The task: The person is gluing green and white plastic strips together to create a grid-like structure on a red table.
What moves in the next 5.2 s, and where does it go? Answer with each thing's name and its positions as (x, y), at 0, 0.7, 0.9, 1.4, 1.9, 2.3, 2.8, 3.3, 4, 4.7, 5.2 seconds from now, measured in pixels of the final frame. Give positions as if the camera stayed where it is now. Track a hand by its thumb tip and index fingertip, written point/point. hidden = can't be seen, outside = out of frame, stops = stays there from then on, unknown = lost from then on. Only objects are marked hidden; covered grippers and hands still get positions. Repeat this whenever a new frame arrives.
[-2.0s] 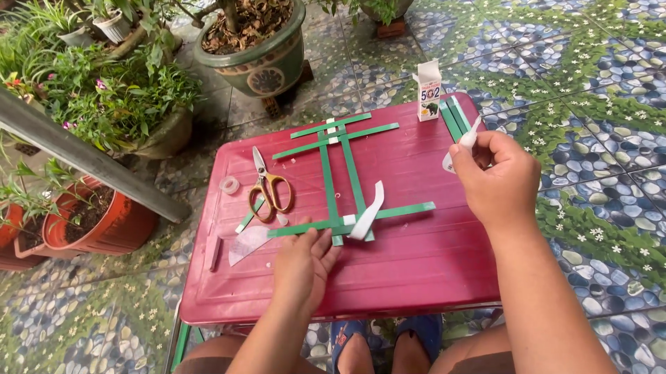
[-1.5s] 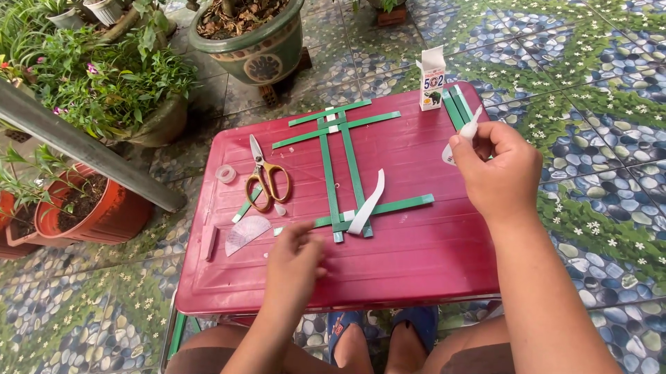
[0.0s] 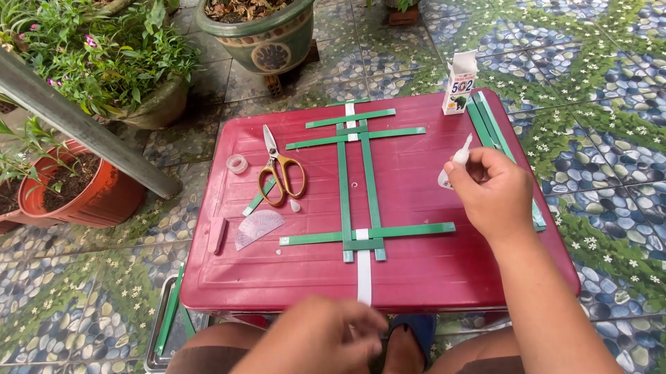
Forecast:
small white glue bottle: (455, 164) (422, 183) (416, 189) (413, 194) (413, 191) (408, 192) (396, 193) (395, 211) (389, 213) (390, 218) (388, 220)
left hand: (375, 348)/(382, 334) (348, 264)/(351, 216) (355, 259)/(354, 213) (345, 259)/(345, 218) (340, 214)/(338, 195) (334, 205)/(335, 191) (347, 241)/(349, 205) (358, 240)/(352, 210) (352, 237)/(343, 206) (360, 245)/(346, 206) (358, 245)/(345, 207)
right hand: (452, 165)/(455, 167) (422, 183)/(420, 182) (414, 190)/(413, 188) (411, 194)/(410, 191) (411, 191)/(409, 188) (404, 192)/(403, 188) (390, 202)/(391, 194) (391, 224)/(393, 210) (391, 221)/(388, 210) (393, 226)/(391, 215) (391, 224)/(390, 217)

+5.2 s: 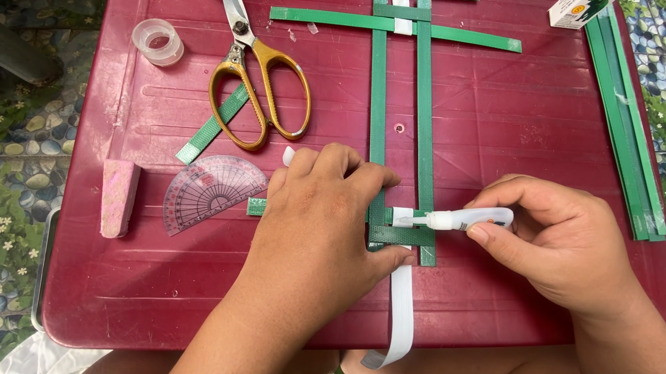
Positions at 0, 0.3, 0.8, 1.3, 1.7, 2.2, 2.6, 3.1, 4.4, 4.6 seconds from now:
small white glue bottle: (464, 218) (462, 218) (461, 219) (461, 217) (461, 218) (463, 219) (464, 216) (464, 211) (480, 217) (480, 217)
right hand: (470, 227)/(469, 214) (469, 226)/(465, 214) (468, 226)/(464, 214) (467, 224)/(465, 213) (466, 224)/(464, 213) (469, 226)/(467, 212) (470, 223)/(466, 210) (470, 217)/(466, 206) (487, 225)/(485, 212) (487, 226)/(485, 212)

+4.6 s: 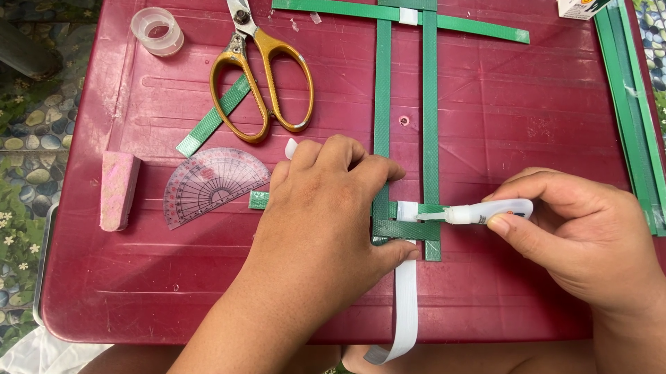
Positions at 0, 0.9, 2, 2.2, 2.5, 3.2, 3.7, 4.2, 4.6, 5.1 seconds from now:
small white glue bottle: (483, 212) (484, 206) (477, 214) (477, 209) (480, 207) (485, 214) (480, 207) (523, 182) (585, 162) (539, 175)
left hand: (418, 258)/(397, 180) (419, 259)/(399, 183) (422, 258)/(401, 182) (423, 258)/(400, 181) (423, 258)/(400, 181) (422, 259)/(403, 183) (425, 258)/(403, 181) (428, 260)/(404, 179) (439, 269)/(411, 182) (438, 267)/(421, 174)
right hand: (490, 221)/(488, 207) (489, 213)/(485, 202) (483, 223)/(480, 206) (483, 219)/(481, 205) (487, 215)/(485, 203) (491, 223)/(489, 209) (486, 215)/(484, 202) (538, 189)/(527, 175) (587, 188)/(607, 157) (523, 198)/(525, 169)

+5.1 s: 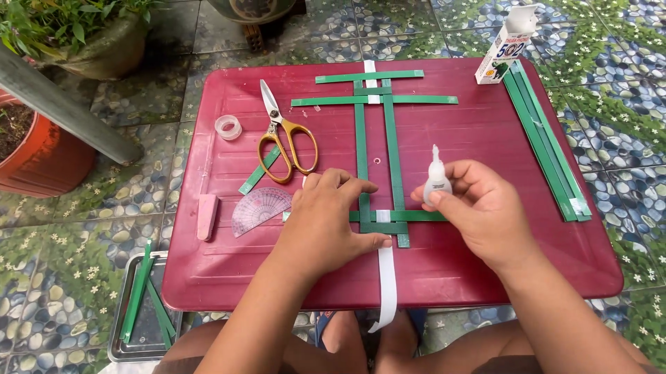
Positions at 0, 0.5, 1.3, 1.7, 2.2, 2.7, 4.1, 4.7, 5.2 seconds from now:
small white glue bottle: (437, 181) (391, 195) (378, 204) (386, 204) (391, 200) (382, 199) (385, 196) (390, 205) (395, 201)
right hand: (430, 195)/(430, 178) (391, 208)/(399, 204) (382, 217)/(387, 208) (388, 216)/(395, 211) (392, 212)/(402, 209) (385, 211)/(392, 205) (385, 209)/(394, 204) (391, 217)/(398, 211) (396, 216)/(405, 211)

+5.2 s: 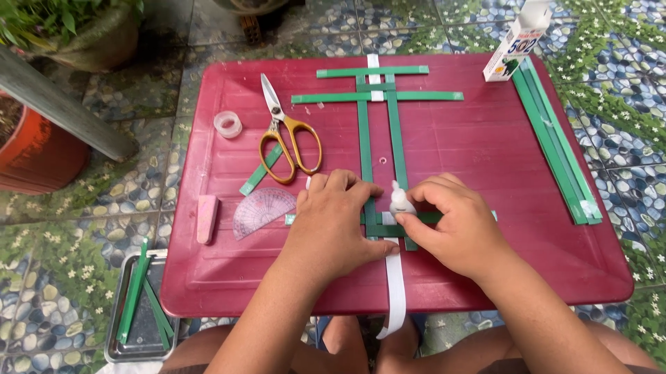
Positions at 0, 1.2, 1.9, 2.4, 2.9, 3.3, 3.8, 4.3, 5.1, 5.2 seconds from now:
small white glue bottle: (401, 202) (441, 178) (405, 206) (401, 219) (408, 217) (410, 214) (411, 213) stops
small white pointed glue cap: (309, 182) (308, 188) (351, 171) (382, 197) (384, 199) (385, 196) (386, 195) (390, 192) (394, 189) (394, 188)
left hand: (399, 246)/(378, 192) (311, 193)/(307, 191) (360, 178)/(358, 172) (396, 203)/(391, 188) (394, 210)/(390, 194) (399, 207)/(392, 191) (402, 207)/(395, 192) (408, 204)/(400, 199) stops
right hand: (402, 216)/(411, 211) (436, 194)/(437, 191) (403, 225)/(404, 219) (405, 236)/(401, 224) (410, 226)/(405, 217) (411, 222)/(407, 214) (411, 221)/(405, 212) (406, 223)/(411, 222) stops

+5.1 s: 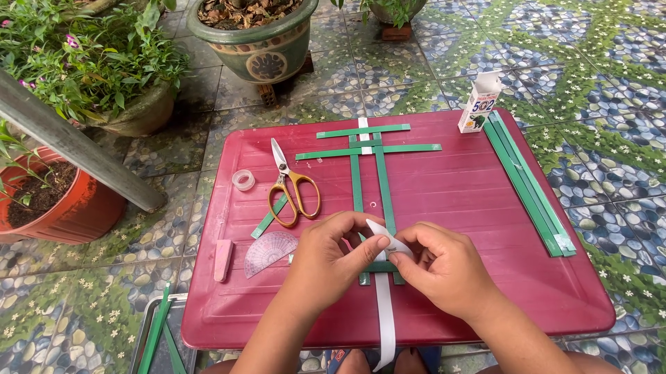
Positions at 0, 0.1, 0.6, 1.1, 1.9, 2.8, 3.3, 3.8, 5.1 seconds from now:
small white glue bottle: (396, 246) (397, 245) (396, 244) (397, 247) (393, 243) (392, 242) (389, 244) (392, 246) (405, 264)
small white pointed glue cap: (377, 229) (377, 228) (377, 227) (378, 230) (366, 224) (374, 223) (374, 222) (367, 222) (398, 234)
left hand: (385, 240)/(381, 232) (384, 239)/(379, 234) (385, 238)/(380, 233) (386, 239)/(383, 236) (378, 229)/(368, 241) (379, 232)/(377, 226) (380, 228)/(380, 221) (366, 219)/(376, 213) (400, 240)/(408, 231)
right hand: (392, 256)/(396, 255) (393, 257)/(396, 253) (393, 255)/(395, 252) (392, 255)/(396, 254) (391, 252)/(391, 248) (394, 250)/(389, 245) (390, 252)/(381, 250) (398, 242)/(381, 249) (409, 245)/(398, 259)

